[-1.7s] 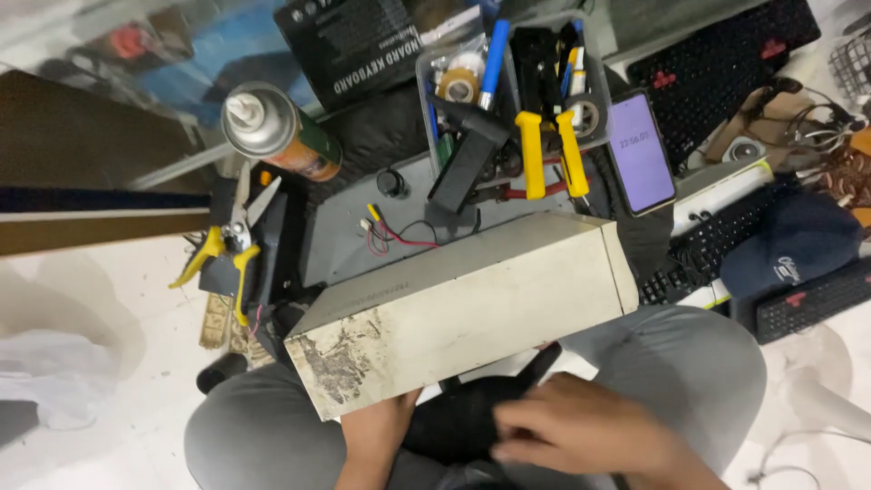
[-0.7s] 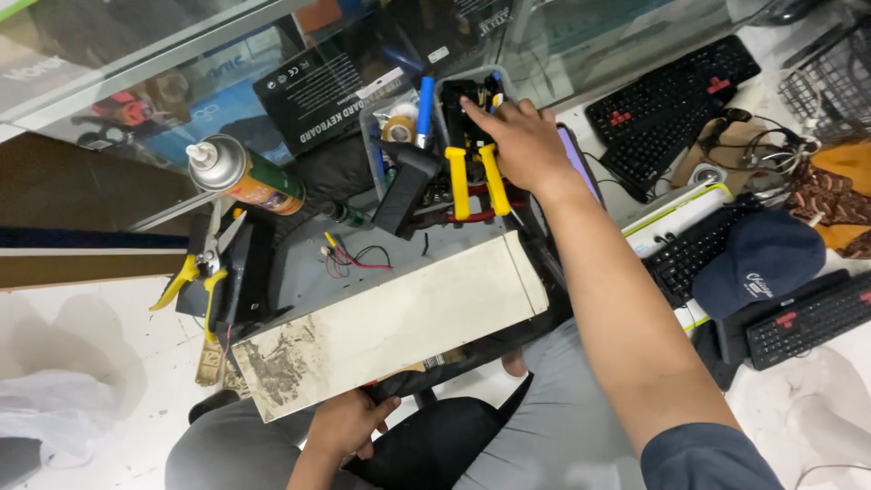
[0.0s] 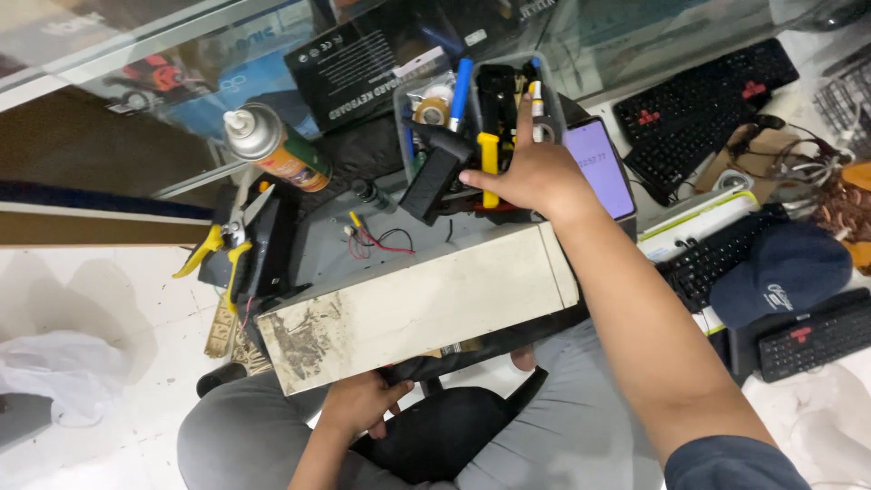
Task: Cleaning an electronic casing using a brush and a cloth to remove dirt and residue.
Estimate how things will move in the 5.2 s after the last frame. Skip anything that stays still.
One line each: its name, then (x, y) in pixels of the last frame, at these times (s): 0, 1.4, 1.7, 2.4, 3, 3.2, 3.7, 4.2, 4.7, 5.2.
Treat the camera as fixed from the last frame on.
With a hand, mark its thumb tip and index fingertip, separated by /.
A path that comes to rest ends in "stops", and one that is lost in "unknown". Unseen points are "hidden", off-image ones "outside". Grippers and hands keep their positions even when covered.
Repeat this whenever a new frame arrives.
beige electronic casing: (419, 308) (419, 308) (419, 308) (419, 308) (419, 308) (419, 308) (419, 308) (437, 305) (444, 291) (445, 292)
black crimping tool with yellow handles: (498, 136) (466, 171) stops
thin silver scraper blade: hidden hidden hidden hidden (523, 32) (555, 66) (335, 441) (293, 409) (302, 387) (303, 383)
left hand: (411, 383)/(397, 418) (410, 382)/(394, 419) (410, 382)/(394, 419) (409, 383)/(394, 420) (407, 384)/(391, 420) (407, 391)/(385, 432) (315, 458)/(325, 422) (300, 438)/(295, 398) (313, 421)/(302, 377) (314, 414)/(303, 368)
right hand: (462, 178)/(526, 92) (541, 108)/(533, 94) (533, 87)/(501, 85) (484, 79)/(497, 65) (518, 25)/(529, 30) (636, 32)/(628, 55) outside (352, 374)/(337, 312) (352, 362)/(344, 299) (360, 361)/(328, 291)

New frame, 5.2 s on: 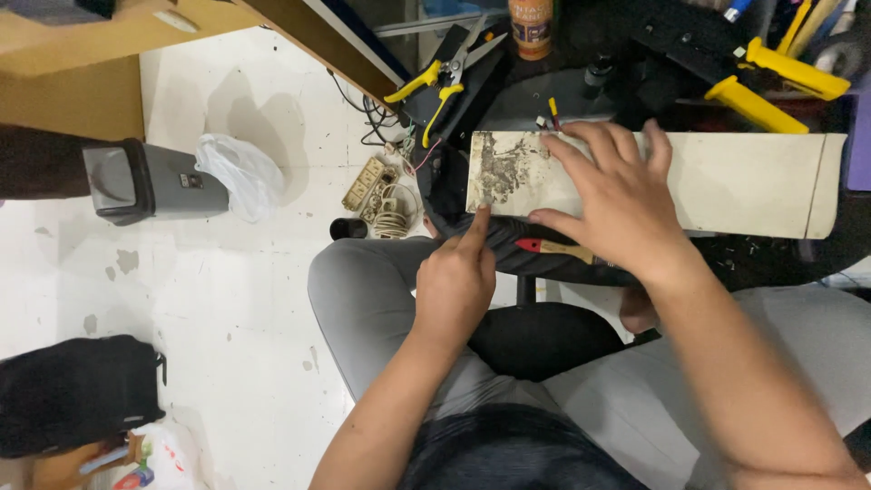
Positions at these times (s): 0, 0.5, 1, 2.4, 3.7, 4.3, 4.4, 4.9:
thin silver scraper blade: (480, 218) (478, 218) (480, 205) (483, 205) (475, 130) (471, 158) (467, 193) (480, 218)
left hand: (479, 248)/(485, 205) (480, 252)/(484, 209) (477, 238)/(485, 202) (482, 237)/(490, 199) (468, 149)/(479, 121) (458, 182)/(473, 149) (468, 221)/(481, 185) (473, 251)/(483, 213)

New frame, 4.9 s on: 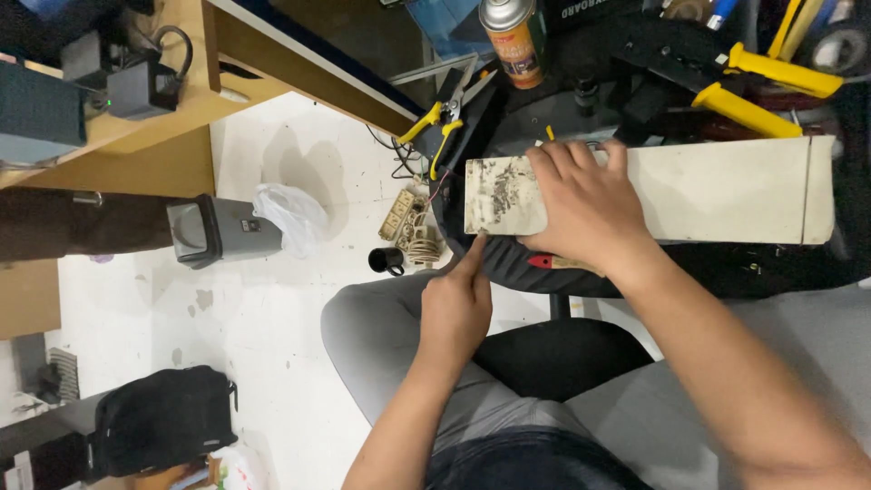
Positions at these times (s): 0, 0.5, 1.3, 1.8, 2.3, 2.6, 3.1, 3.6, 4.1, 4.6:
thin silver scraper blade: (479, 242) (476, 176) (479, 291) (491, 210) (495, 233) (493, 230) (493, 184) (503, 222) (498, 189) (494, 214)
left hand: (474, 274)/(483, 237) (476, 204)/(484, 172) (476, 319)/(490, 281) (487, 238)/(496, 203) (488, 267)/(498, 228) (491, 268)/(501, 230) (489, 216)/(496, 178) (502, 258)/(509, 218) (501, 223)/(508, 186) (497, 251)/(501, 213)

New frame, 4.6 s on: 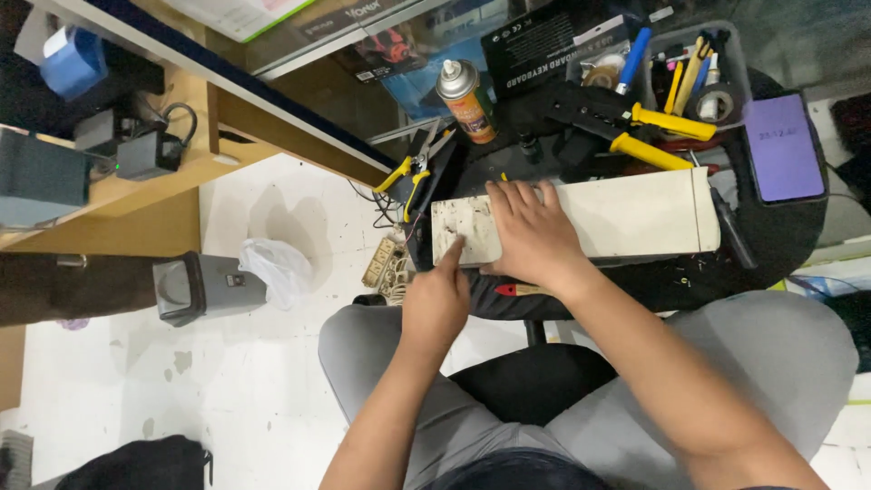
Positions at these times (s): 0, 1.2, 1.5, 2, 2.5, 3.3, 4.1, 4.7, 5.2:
thin silver scraper blade: (457, 244) (476, 237) (485, 209) (483, 223) (483, 222) (484, 251) (449, 274) (420, 343) (444, 381)
left hand: (462, 275)/(465, 243) (481, 267)/(482, 234) (484, 241)/(488, 207) (481, 253)/(486, 222) (481, 252)/(487, 221) (487, 283)/(492, 251) (455, 303)/(458, 268) (422, 363)/(417, 328) (438, 398)/(443, 386)
right hand: (489, 272)/(491, 187) (510, 267)/(514, 193) (509, 265)/(515, 195) (510, 266)/(515, 198) (506, 266)/(513, 195) (504, 262)/(514, 195) (509, 267)/(513, 191) (419, 269)/(464, 207) (384, 264)/(370, 255)

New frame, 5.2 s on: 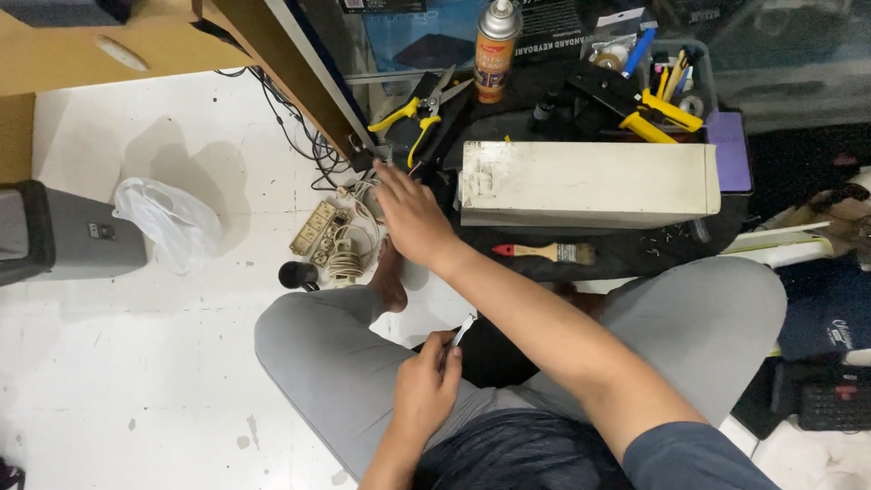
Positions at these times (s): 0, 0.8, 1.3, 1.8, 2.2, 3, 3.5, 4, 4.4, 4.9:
beige electronic casing: (589, 181) (598, 180) (606, 178) (606, 177) (602, 176) (586, 178) stops
thin silver scraper blade: (460, 335) (447, 213) (448, 202) (444, 211) (489, 237) (484, 205) (471, 206) (486, 203) (488, 202) (472, 198)
left hand: (456, 352)/(456, 341) (441, 225)/(439, 226) (448, 199)/(439, 203) (441, 212)/(432, 213) (486, 262)/(476, 248) (477, 215)/(464, 189) stops
right hand: (392, 208)/(375, 197) (526, 214)/(553, 136) (529, 213)/(555, 134) (531, 214)/(550, 141) (502, 248)/(493, 232) (509, 204)/(493, 206) (495, 210)/(476, 212) (515, 212)/(484, 210) (518, 207)/(492, 208) (500, 205)/(474, 206)

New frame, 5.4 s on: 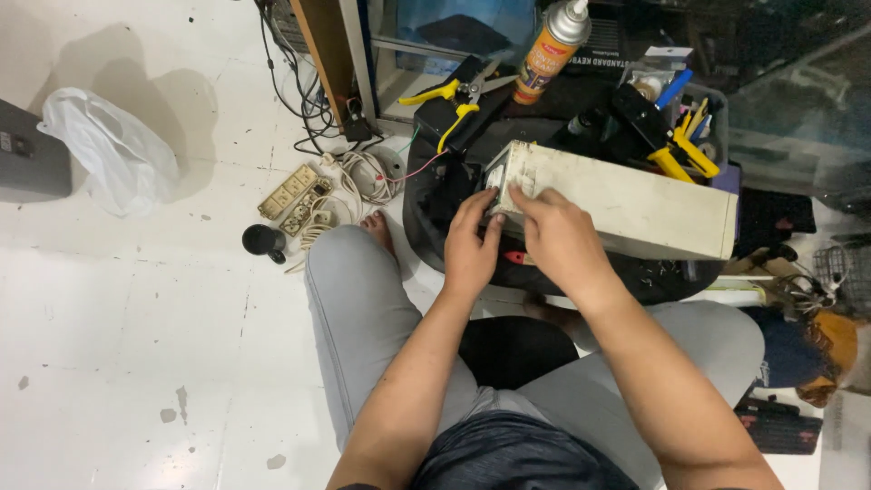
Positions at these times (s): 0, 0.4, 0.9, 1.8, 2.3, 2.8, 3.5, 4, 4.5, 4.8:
beige electronic casing: (614, 201) (619, 204) (633, 218) (644, 207) (641, 206) (638, 204) (632, 207) (629, 201) stops
thin silver scraper blade: (516, 189) (522, 159) (522, 266) (515, 144) (516, 143) (511, 155) (520, 159) (532, 183) stops
left hand: (498, 214)/(496, 190) (495, 217)/(493, 191) (509, 252)/(517, 256) (511, 172)/(514, 142) (511, 172)/(515, 139) (524, 215)/(507, 154) (535, 218)/(518, 157) (533, 217)/(532, 179) (531, 222)/(528, 184) (531, 213)/(529, 178)
right hand: (533, 216)/(510, 190) (529, 187)/(517, 152) (527, 282)/(531, 258) (547, 214)/(567, 163) (547, 215)/(565, 162) (546, 213)/(566, 162) (548, 213)/(567, 163) (549, 216)/(569, 157) stops

